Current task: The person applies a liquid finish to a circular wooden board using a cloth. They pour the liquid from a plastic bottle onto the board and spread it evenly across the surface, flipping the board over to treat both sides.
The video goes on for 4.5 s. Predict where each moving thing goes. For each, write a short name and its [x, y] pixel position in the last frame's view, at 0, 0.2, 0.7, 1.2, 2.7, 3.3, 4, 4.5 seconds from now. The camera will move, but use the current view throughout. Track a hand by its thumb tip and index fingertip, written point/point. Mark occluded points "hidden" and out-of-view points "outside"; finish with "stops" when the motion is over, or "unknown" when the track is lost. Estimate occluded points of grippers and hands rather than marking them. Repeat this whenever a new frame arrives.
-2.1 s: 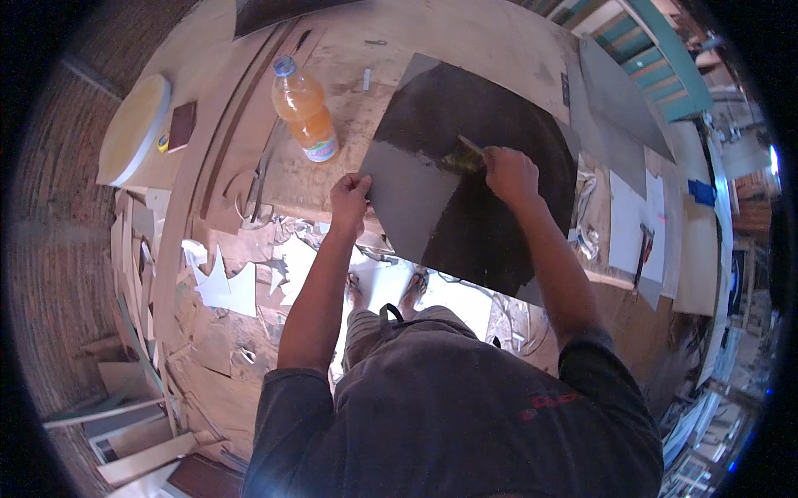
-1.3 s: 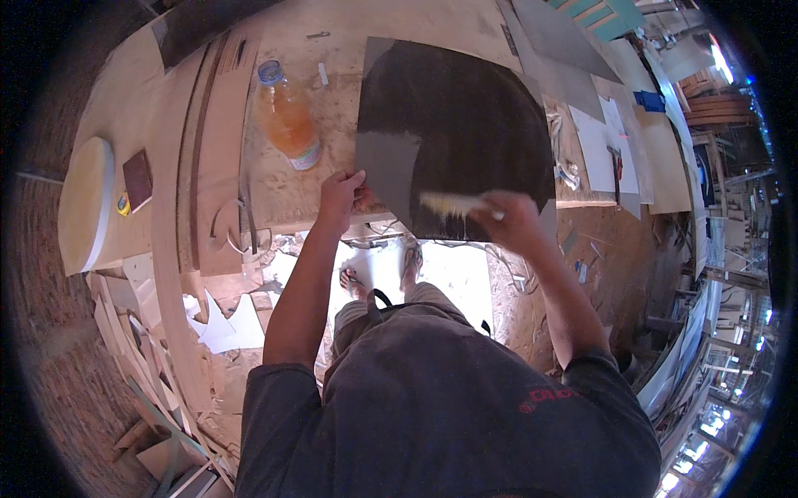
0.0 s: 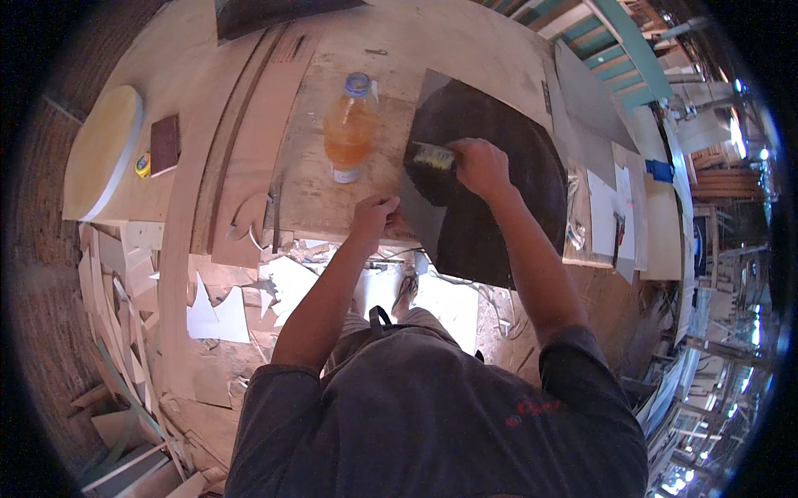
flat glue spreader: [434, 154] [433, 163] [450, 254] [435, 173] [501, 201] [464, 177] [515, 239] [502, 184]
left hand: [397, 200]/[398, 204] [396, 199]/[396, 203] [394, 197]/[395, 200] [393, 198]/[392, 202] [390, 197]/[390, 202] [388, 197]/[389, 199] [387, 195]/[388, 199] [376, 197]/[377, 202]
right hand: [459, 164]/[449, 152] [461, 177]/[445, 164] [482, 258]/[467, 248] [461, 176]/[452, 168] [511, 215]/[508, 207] [487, 188]/[474, 178] [524, 252]/[523, 244] [523, 189]/[514, 181]

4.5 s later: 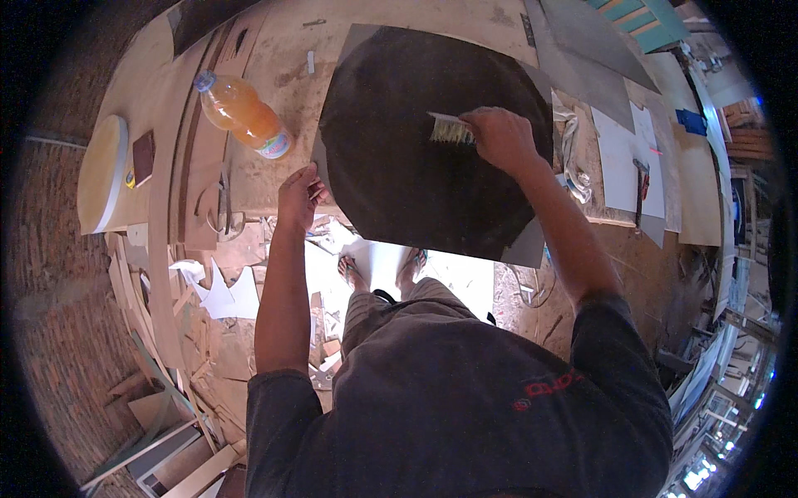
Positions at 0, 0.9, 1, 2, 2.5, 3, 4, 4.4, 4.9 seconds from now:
flat glue spreader: [451, 126] [460, 276] [475, 265] [528, 156] [525, 199] [494, 243] [509, 143] [490, 159] [485, 246]
left hand: [312, 165]/[317, 170] [317, 165]/[322, 167] [316, 165]/[321, 168] [377, 252]/[380, 247] [379, 244]/[383, 246] [380, 241]/[385, 244] [380, 236]/[384, 237] stops
right hand: [478, 128]/[468, 120] [478, 282]/[472, 273] [487, 277]/[483, 265] [545, 168]/[538, 159] [545, 210]/[539, 202] [512, 256]/[512, 248] [537, 158]/[522, 142] [526, 178]/[512, 169] [516, 257]/[503, 246]

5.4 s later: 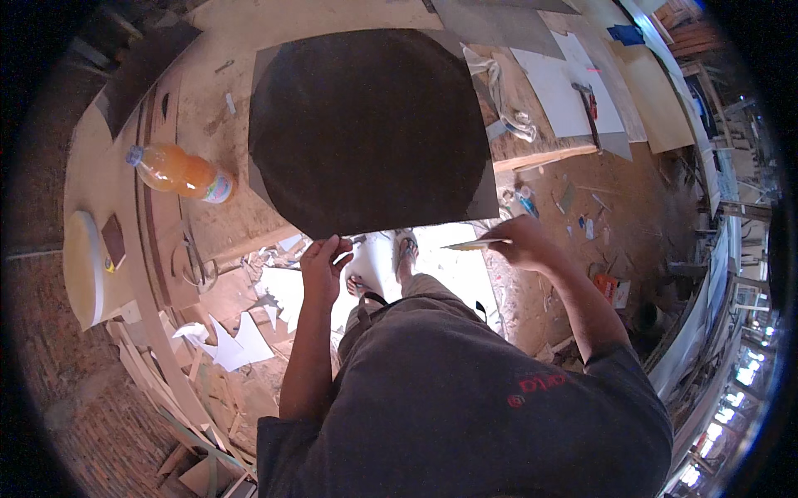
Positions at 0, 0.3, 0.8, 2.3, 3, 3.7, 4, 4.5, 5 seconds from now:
dark laminate sheet: [369, 129] [372, 128] [374, 123] hidden [59, 257] [88, 256] [99, 249] [137, 221] [163, 194]
flat glue spreader: [471, 244] [583, 179] [587, 150] [397, 119] [488, 146] [461, 140] [447, 163] [445, 180] [473, 213]
left hand: [333, 239]/[335, 241] [329, 241]/[326, 236] [307, 242]/[301, 203] unknown
right hand: [493, 243]/[486, 235] [579, 189]/[582, 174] [584, 161]/[584, 152] [430, 134]/[420, 123] [498, 162]/[505, 156] [460, 157]/[468, 148] [453, 185]/[464, 178] [459, 215]/[476, 207] [465, 229]/[473, 223]

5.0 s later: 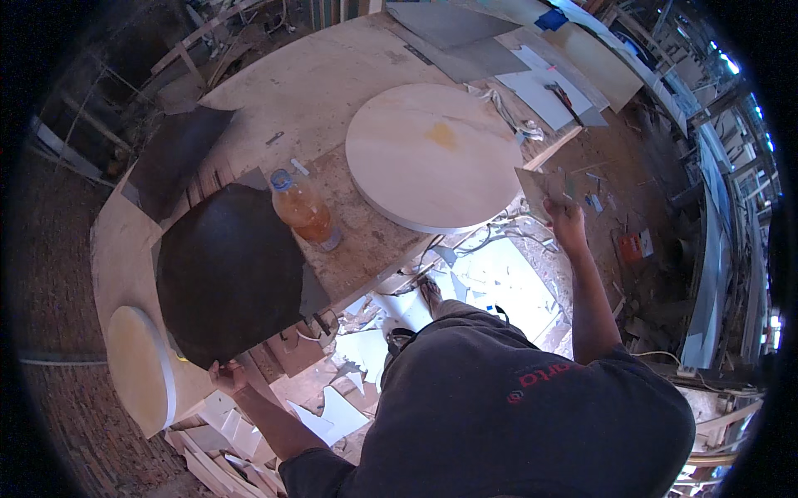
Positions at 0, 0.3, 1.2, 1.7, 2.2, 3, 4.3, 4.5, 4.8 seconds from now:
flat glue spreader: [546, 190] [548, 165] [436, 165] [475, 219] [447, 140] [497, 172] [470, 162] [483, 190] [552, 183]
left hand: [219, 363]/[214, 353] [223, 372]/[222, 367] [394, 243]/[394, 243] [390, 233]/[393, 232] [409, 232]/[406, 234] [403, 233]/[412, 233] [402, 252]/[388, 249] [347, 264]/[328, 267] [322, 231]/[274, 246]
right hand: [547, 202]/[548, 199] [556, 171]/[551, 168] [462, 167]/[448, 165] [494, 213]/[488, 211] [467, 133]/[455, 132] [509, 174]/[501, 169] [492, 171]/[478, 161] [499, 191]/[491, 186] [556, 194]/[557, 186]

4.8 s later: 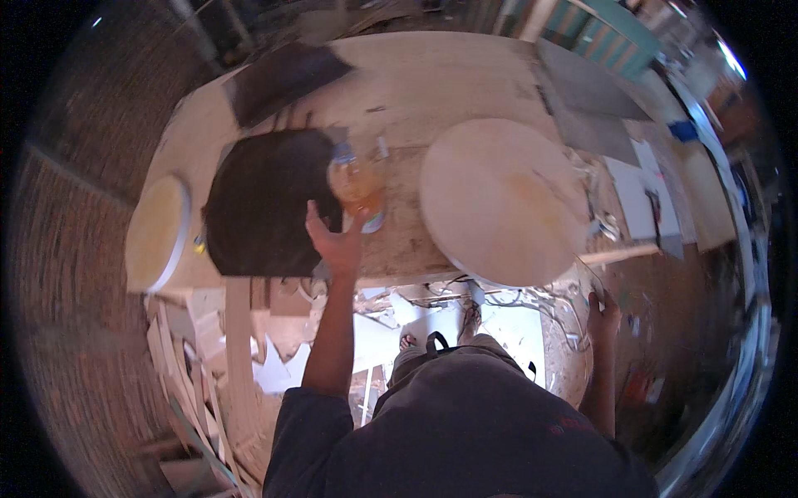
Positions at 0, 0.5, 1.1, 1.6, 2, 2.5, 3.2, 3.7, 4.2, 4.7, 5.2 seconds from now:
flat glue spreader: [594, 281] [619, 318] [635, 242] [630, 254] [621, 258] [544, 208] [565, 227] [546, 227] [554, 225] [560, 232] [563, 249]
plastic bottle of amber liquid: [355, 187] [360, 186] [496, 152] [535, 153] [492, 136] [464, 136] [384, 91] [383, 99] stops
left hand: [362, 215]/[313, 205] [370, 188]/[354, 170] [460, 160]/[468, 143] [495, 162]/[504, 146] [459, 144]/[465, 129] [438, 151]/[439, 132] [394, 105]/[376, 91] [396, 112]/[380, 98] [401, 114]/[380, 96] [389, 135]/[371, 132] [411, 185]/[408, 202]
right hand: [590, 294]/[597, 287] [616, 326]/[621, 325] [639, 255]/[638, 252] [632, 262]/[634, 258] [622, 267]/[623, 267] [552, 228]/[553, 197] [569, 245]/[570, 231] [555, 246]/[554, 231] [557, 238]/[559, 229] [559, 254]/[562, 245] [568, 261]/[567, 256]

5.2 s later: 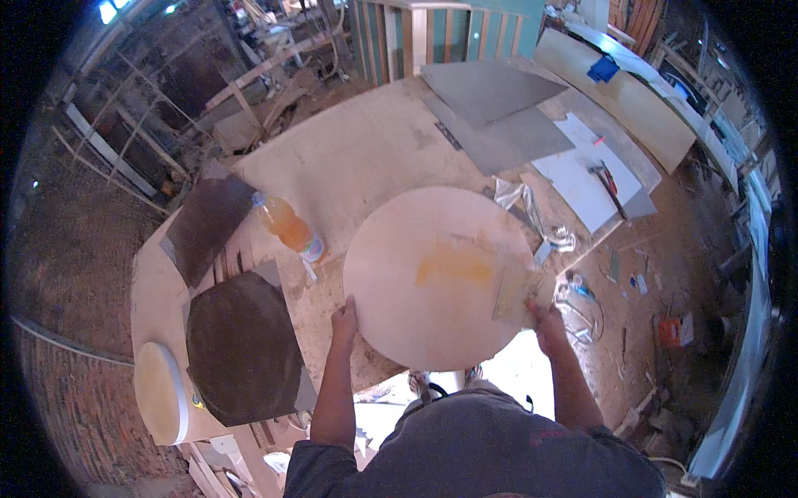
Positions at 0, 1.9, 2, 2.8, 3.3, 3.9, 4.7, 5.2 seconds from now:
flat glue spreader: [522, 294] [454, 257] [442, 261] [437, 300] [388, 347] [468, 279] [470, 270] [439, 354]
left hand: [351, 296]/[357, 309] [412, 393]/[415, 367] [414, 392]/[417, 366] [401, 404]/[405, 378] [383, 421]/[382, 411] [366, 455]/[361, 453] [371, 447]/[369, 446] [411, 465]/[408, 461]
right hand: [531, 306]/[530, 297] [465, 275]/[467, 269] [453, 278]/[456, 273] [456, 297]/[453, 291] [403, 349]/[403, 345] [475, 295]/[477, 291] [488, 271]/[488, 262] [466, 357]/[459, 352]

